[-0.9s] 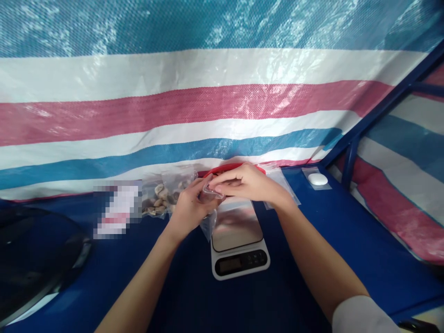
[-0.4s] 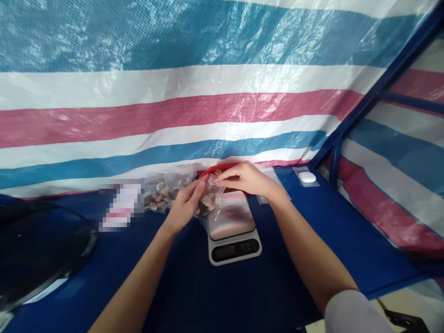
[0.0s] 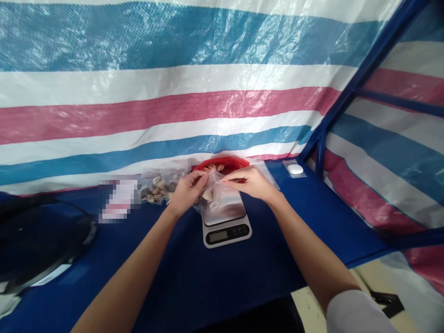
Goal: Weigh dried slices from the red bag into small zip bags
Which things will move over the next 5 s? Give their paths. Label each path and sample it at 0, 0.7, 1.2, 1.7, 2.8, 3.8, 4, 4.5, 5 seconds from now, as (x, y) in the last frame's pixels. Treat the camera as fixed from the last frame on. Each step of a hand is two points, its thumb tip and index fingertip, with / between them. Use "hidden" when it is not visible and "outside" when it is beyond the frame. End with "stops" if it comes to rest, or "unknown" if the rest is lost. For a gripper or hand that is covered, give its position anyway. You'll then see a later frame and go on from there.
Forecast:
small zip bag of dried slices: (214, 191) (224, 197) stops
left hand: (210, 175)/(211, 179) (213, 203)/(212, 189) (213, 207)/(212, 191) (196, 218)/(197, 204) (197, 222)/(196, 205) (203, 210)/(204, 200) (212, 206)/(215, 194) (216, 204)/(219, 195) (222, 176)/(226, 175)
right hand: (224, 185)/(219, 183) (244, 193)/(242, 190) (246, 193)/(244, 189) (255, 202)/(251, 193) (254, 206)/(250, 193) (255, 192)/(251, 187) (249, 190)/(248, 186) (246, 196)/(244, 191) (237, 183)/(234, 179)

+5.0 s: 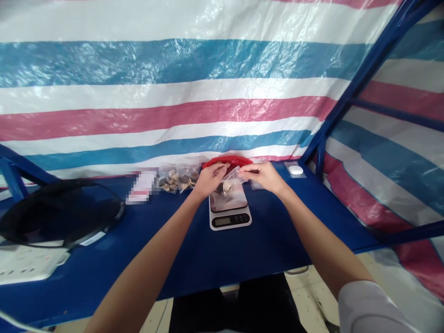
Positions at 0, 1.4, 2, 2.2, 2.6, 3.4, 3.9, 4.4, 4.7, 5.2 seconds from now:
left hand: (227, 169)/(231, 169) (224, 165)/(223, 170) (224, 165)/(226, 171) (222, 165)/(223, 169) (218, 165)/(218, 168) (218, 169)/(215, 168) (220, 167)/(217, 166) (222, 170)/(220, 169) (221, 168)/(220, 170) (219, 165)/(219, 167)
right hand: (240, 175)/(237, 172) (240, 164)/(239, 166) (239, 164)/(237, 166) (238, 165)/(236, 167) (237, 167)/(236, 168) stops

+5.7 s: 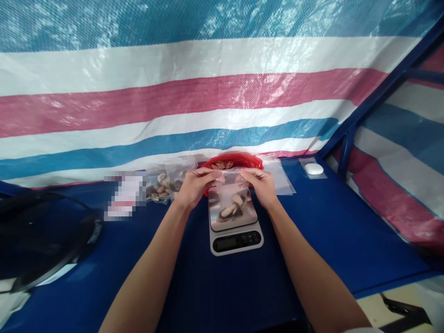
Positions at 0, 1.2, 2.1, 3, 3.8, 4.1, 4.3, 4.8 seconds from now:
left hand: (223, 173)/(220, 174) (228, 179)/(226, 180) (230, 178)/(227, 179) (232, 179)/(229, 179) (232, 178)/(229, 180) stops

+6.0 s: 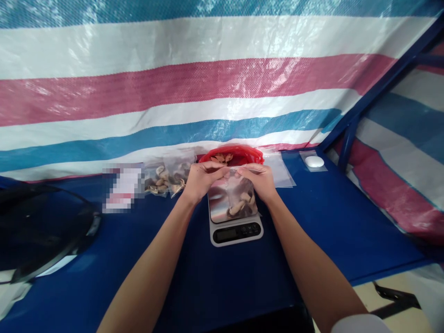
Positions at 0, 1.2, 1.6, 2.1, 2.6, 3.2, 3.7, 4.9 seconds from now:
small zip bag of dried slices: (237, 194) (231, 194) (227, 196) (226, 197) (228, 195) (230, 195) (230, 195) (194, 160)
left hand: (233, 170)/(229, 170) (231, 171)/(228, 172) (232, 173)/(229, 171) (233, 174)/(230, 172) (231, 172)/(228, 174) (231, 173)/(228, 172) (223, 174)/(221, 174) (191, 188)/(192, 170)
right hand: (236, 169)/(238, 174) (238, 169)/(238, 174) (236, 171)/(235, 174) (235, 171)/(234, 173) (237, 169)/(236, 172) (236, 171)/(235, 172) (241, 169)/(240, 171) (198, 153)/(202, 156)

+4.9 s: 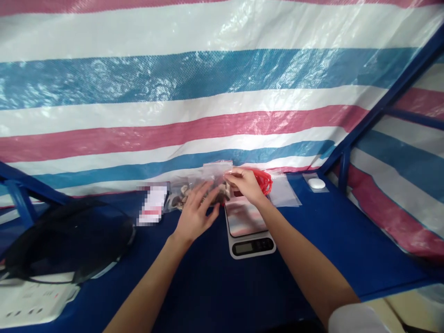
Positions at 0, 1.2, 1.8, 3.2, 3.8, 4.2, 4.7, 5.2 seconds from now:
small zip bag of dried slices: (218, 181) (200, 192) (201, 191) stops
left hand: (217, 204)/(220, 189) (187, 203)/(190, 191) (188, 195)/(190, 186) (222, 225)/(219, 209) stops
right hand: (224, 176)/(225, 178) (197, 201)/(196, 192) (197, 199)/(197, 190) (273, 214)/(273, 202) (273, 214)/(273, 203) (275, 210)/(275, 200) (276, 200)/(273, 195) (281, 195)/(278, 193)

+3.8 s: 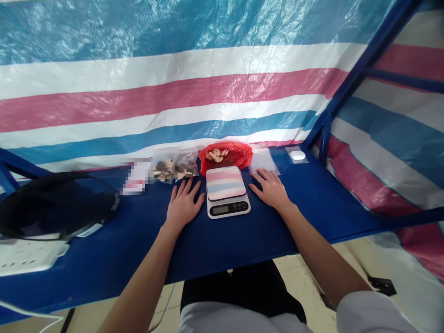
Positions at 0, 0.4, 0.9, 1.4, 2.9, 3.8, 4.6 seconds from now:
empty clear zip bag: (264, 162) (264, 162) (264, 162) (261, 162) (225, 166) (219, 167) (216, 168)
left hand: (202, 194)/(200, 182) (202, 194)/(200, 182) (202, 193)/(201, 182) (202, 194)/(200, 183) (214, 160)/(210, 160) (207, 155)/(208, 152) (210, 151)/(210, 147)
right hand: (251, 185)/(252, 175) (253, 181)/(254, 172) (256, 173)/(254, 168) (260, 166)/(257, 166) (245, 148)/(238, 154) (222, 151)/(222, 148) (220, 150)/(221, 155)

